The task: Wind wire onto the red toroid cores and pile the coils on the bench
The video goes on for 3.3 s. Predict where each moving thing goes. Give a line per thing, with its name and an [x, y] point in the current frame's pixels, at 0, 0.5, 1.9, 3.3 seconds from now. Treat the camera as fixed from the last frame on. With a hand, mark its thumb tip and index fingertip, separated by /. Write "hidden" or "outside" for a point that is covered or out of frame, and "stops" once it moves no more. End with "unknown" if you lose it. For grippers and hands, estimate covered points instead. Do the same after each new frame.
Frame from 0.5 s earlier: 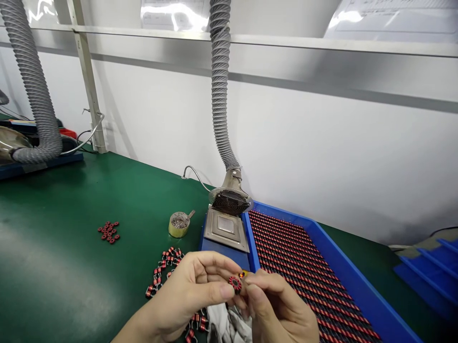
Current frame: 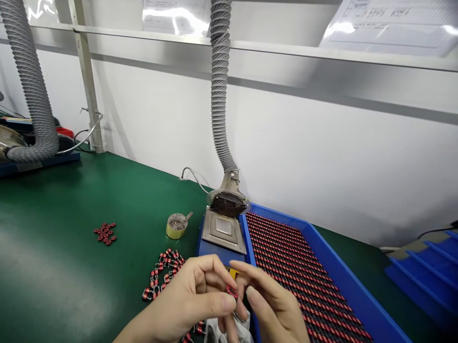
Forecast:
red toroid core with wire: [232, 292] hidden hidden [212, 284]
left hand: [241, 302]/[231, 291] [243, 298]/[226, 295] [216, 278]/[229, 295] [218, 274]/[223, 296]
right hand: [245, 280]/[229, 269] [236, 293]/[227, 299] [236, 277]/[229, 290] [232, 283]/[233, 278]

